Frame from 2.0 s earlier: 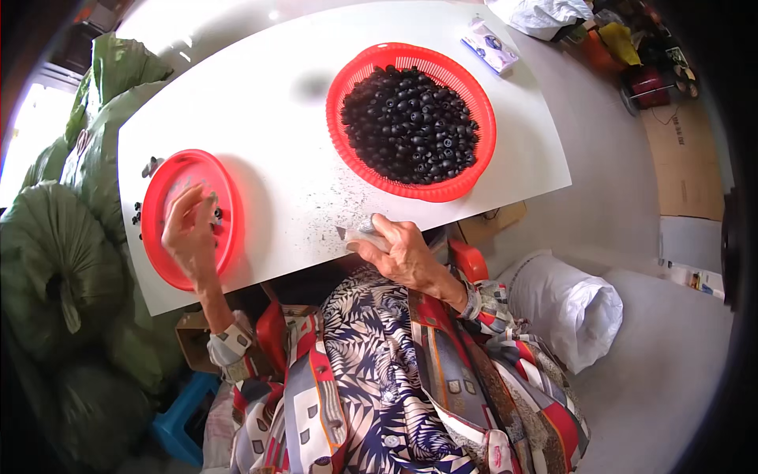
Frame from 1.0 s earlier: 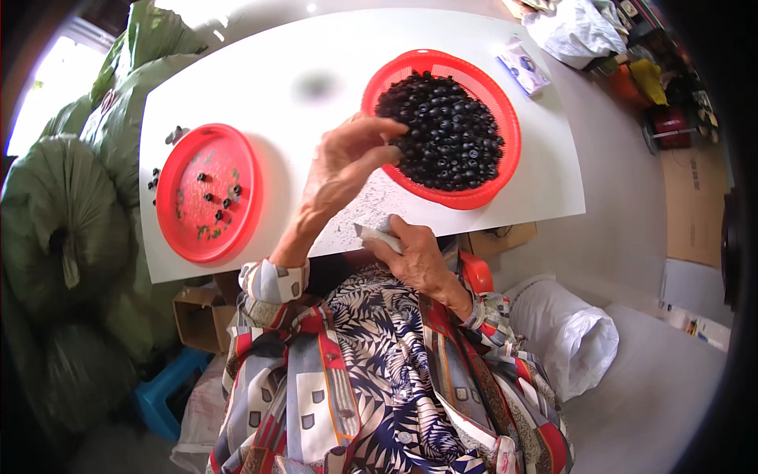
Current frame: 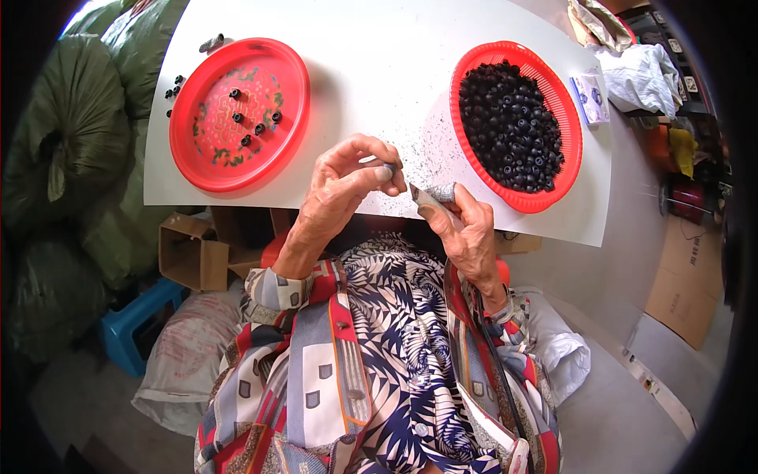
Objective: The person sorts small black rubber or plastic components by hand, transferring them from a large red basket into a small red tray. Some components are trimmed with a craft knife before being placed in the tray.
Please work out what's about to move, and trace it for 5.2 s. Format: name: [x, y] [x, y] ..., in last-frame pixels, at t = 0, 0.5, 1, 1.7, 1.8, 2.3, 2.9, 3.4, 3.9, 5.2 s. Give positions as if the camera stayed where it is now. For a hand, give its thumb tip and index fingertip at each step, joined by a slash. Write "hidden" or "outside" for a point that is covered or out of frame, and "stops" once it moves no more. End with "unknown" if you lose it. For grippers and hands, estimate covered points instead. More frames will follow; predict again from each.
craft knife with wrapped handle: [430, 203] [423, 200] [422, 200] [411, 202] [415, 181] [417, 191] [424, 200] [431, 206] [426, 208] [423, 208]
small black component: [390, 169] [395, 177] [396, 181] [386, 186] [377, 201] [368, 182] [379, 180] [247, 117] [252, 113] [252, 113]
left hand: [384, 170]/[391, 157] [384, 179]/[389, 164] [385, 181]/[389, 169] [374, 188]/[376, 175] [368, 201]/[369, 190] [356, 182]/[366, 167] [372, 180]/[384, 171] [245, 115]/[239, 104] [479, 95]/[496, 86] [382, 163]/[389, 147]
right hand: [421, 209]/[448, 215] [411, 208]/[440, 210] [408, 210]/[438, 207] [397, 214]/[427, 210] [404, 187]/[432, 194] [412, 192]/[432, 205] [422, 204]/[440, 215] [427, 219]/[420, 207] [414, 222]/[426, 212] [416, 213]/[427, 215]

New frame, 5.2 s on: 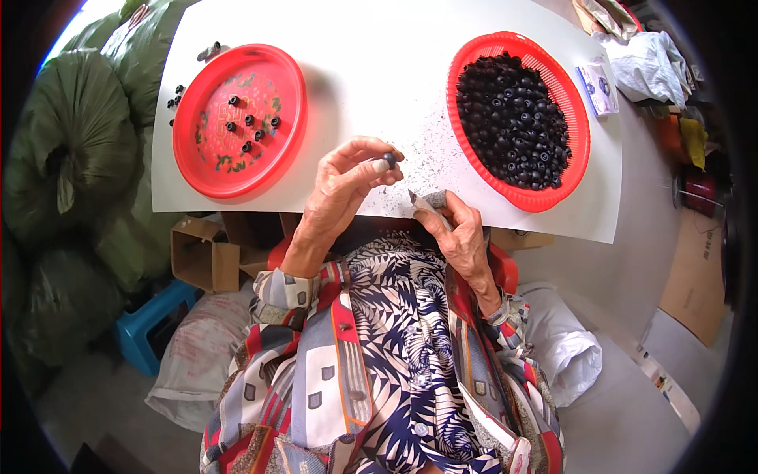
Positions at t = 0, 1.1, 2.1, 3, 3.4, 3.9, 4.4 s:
craft knife with wrapped handle: [426, 207] [434, 199] [416, 200] [412, 190] [412, 201] [424, 208] [430, 211]
small black component: [388, 161] [394, 170] [392, 183] [362, 183] [373, 180] [351, 177] [246, 122]
left hand: [380, 164]/[388, 147] [389, 178]/[390, 162] [388, 190]/[387, 173] [354, 188]/[354, 178] [364, 184]/[365, 171] [341, 176]/[352, 158] [241, 128]/[241, 117]
right hand: [418, 213]/[430, 214] [419, 206]/[447, 211] [401, 210]/[430, 205] [406, 197]/[417, 197] [400, 207]/[430, 213] [415, 213]/[435, 216] [421, 220]/[418, 209]

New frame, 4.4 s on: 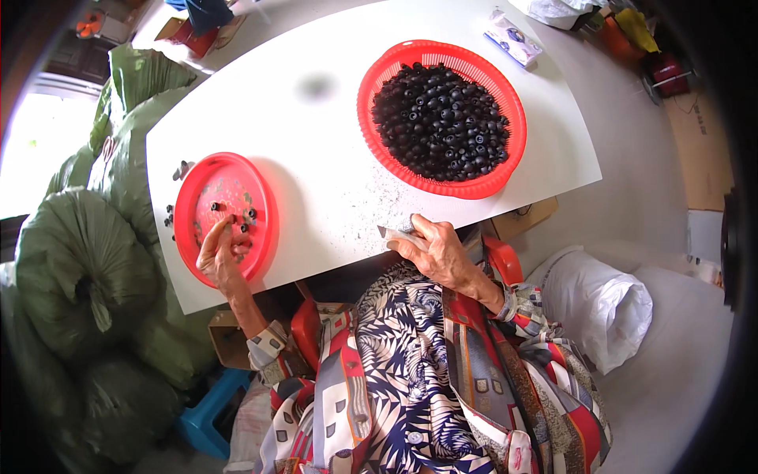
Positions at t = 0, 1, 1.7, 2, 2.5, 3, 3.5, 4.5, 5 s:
craft knife with wrapped handle: [402, 237] [390, 250] [391, 252] [396, 247] [405, 235] [404, 234] [403, 233] [384, 231] [380, 232]
small black component: [232, 219] [190, 229] stops
small black component: hidden hidden [394, 152] [362, 197] [352, 210] [350, 213] [350, 217] [351, 220] [352, 224]
left hand: [228, 227]/[224, 218] [386, 138]/[400, 120] [397, 163]/[396, 145] [366, 206]/[358, 186] [354, 222]/[350, 205] [351, 221]/[346, 208] [345, 220]/[342, 214] [335, 224]/[340, 220] [337, 228]/[343, 221]
right hand: [397, 248]/[391, 239] [381, 262]/[399, 248] [387, 257]/[407, 249] [387, 257]/[405, 249] [404, 247]/[391, 233] [397, 240]/[415, 238] [397, 239]/[420, 236] [378, 247]/[390, 235] [372, 246]/[389, 234]

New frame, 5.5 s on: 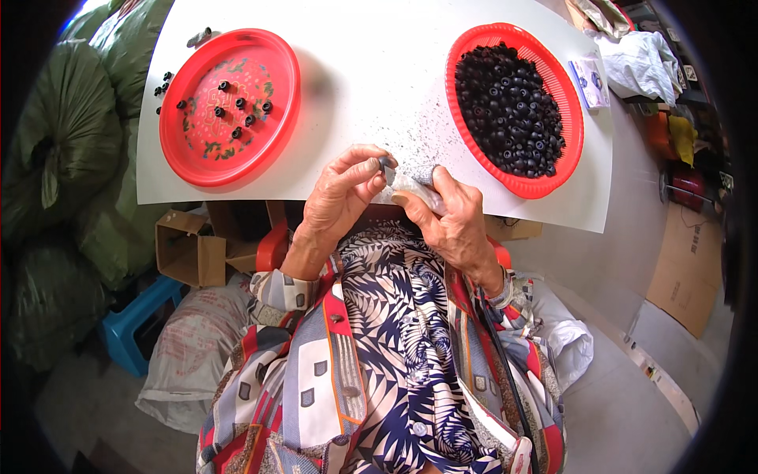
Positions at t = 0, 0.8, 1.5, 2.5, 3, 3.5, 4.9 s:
craft knife with wrapped handle: [410, 186] [404, 189] [396, 195] [412, 194] [423, 195] stops
small black component: [384, 162] [381, 169] [372, 179] [360, 184] [326, 135] [232, 76] [221, 69]
left hand: [368, 162]/[379, 153] [361, 163]/[374, 159] [359, 169]/[365, 171] [343, 177]/[362, 171] [313, 134]/[318, 129] [255, 72]/[250, 68] [394, 153]/[405, 135]
right hand: [399, 206]/[401, 197] [390, 202]/[422, 197] [384, 210]/[415, 201] [411, 204]/[406, 197] [416, 198]/[431, 208] [409, 205]/[419, 198] [409, 216]/[403, 195]

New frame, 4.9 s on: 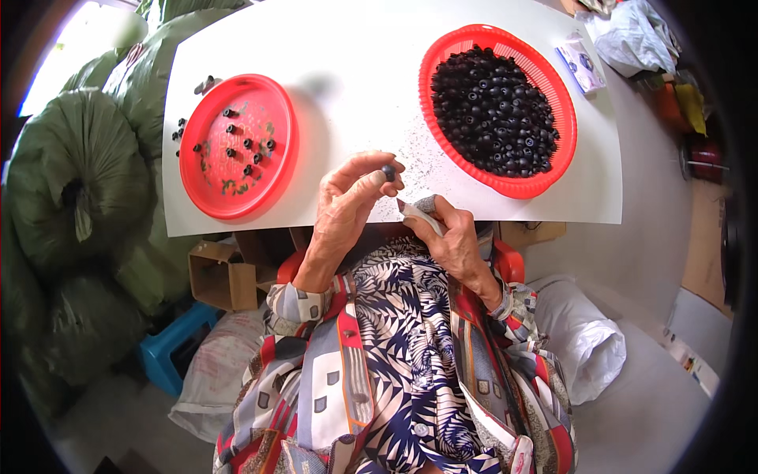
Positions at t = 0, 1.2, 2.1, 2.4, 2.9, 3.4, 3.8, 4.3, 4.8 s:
craft knife with wrapped handle: [417, 214] [407, 208] [400, 211] [398, 212] [404, 195] [407, 202] [418, 210] stops
small black component: [388, 173] [383, 188] [382, 193] [376, 200] [359, 211] [361, 205] [376, 208] [264, 152] [264, 144]
left hand: [379, 175]/[388, 157] [365, 189]/[375, 175] [366, 192]/[377, 182] [359, 196]/[365, 190] [341, 210]/[353, 204] [346, 205]/[362, 190] [361, 208]/[377, 195] [267, 155]/[266, 146] [303, 121]/[298, 111]
right hand: [409, 231]/[400, 213] [394, 219]/[425, 214] unknown

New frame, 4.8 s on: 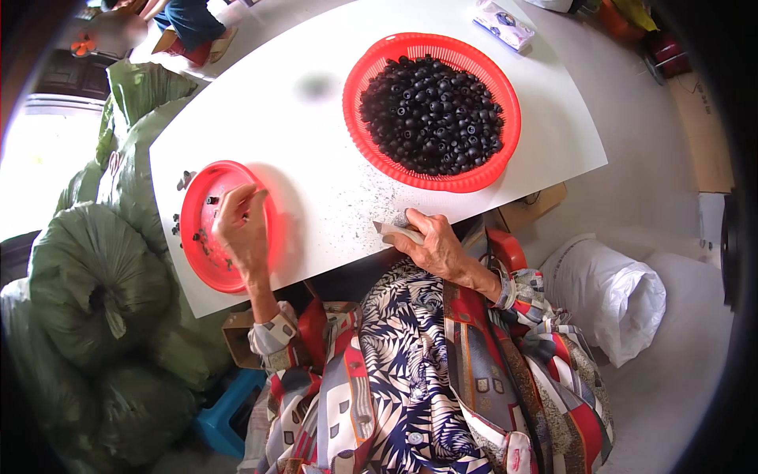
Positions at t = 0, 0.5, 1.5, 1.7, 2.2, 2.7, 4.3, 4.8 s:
craft knife with wrapped handle: [398, 231] [392, 234] [396, 234] [397, 233] [401, 235] [407, 235] [382, 232] [381, 231]
small black component: hidden hidden [365, 178] [366, 187] [375, 204] [378, 206] [358, 222] [357, 224]
left hand: [273, 188]/[266, 181] [371, 125]/[379, 123] [349, 186]/[357, 168] [353, 197]/[358, 177] [364, 208]/[372, 193] [373, 209]/[385, 199] [352, 232]/[349, 216] [352, 234]/[349, 219]
right hand: [398, 242]/[393, 231] [385, 246]/[393, 234] [389, 241]/[408, 235] [396, 249]/[384, 234] [393, 245]/[396, 233] [392, 241]/[407, 231] [375, 247]/[399, 234] [374, 247]/[397, 233]

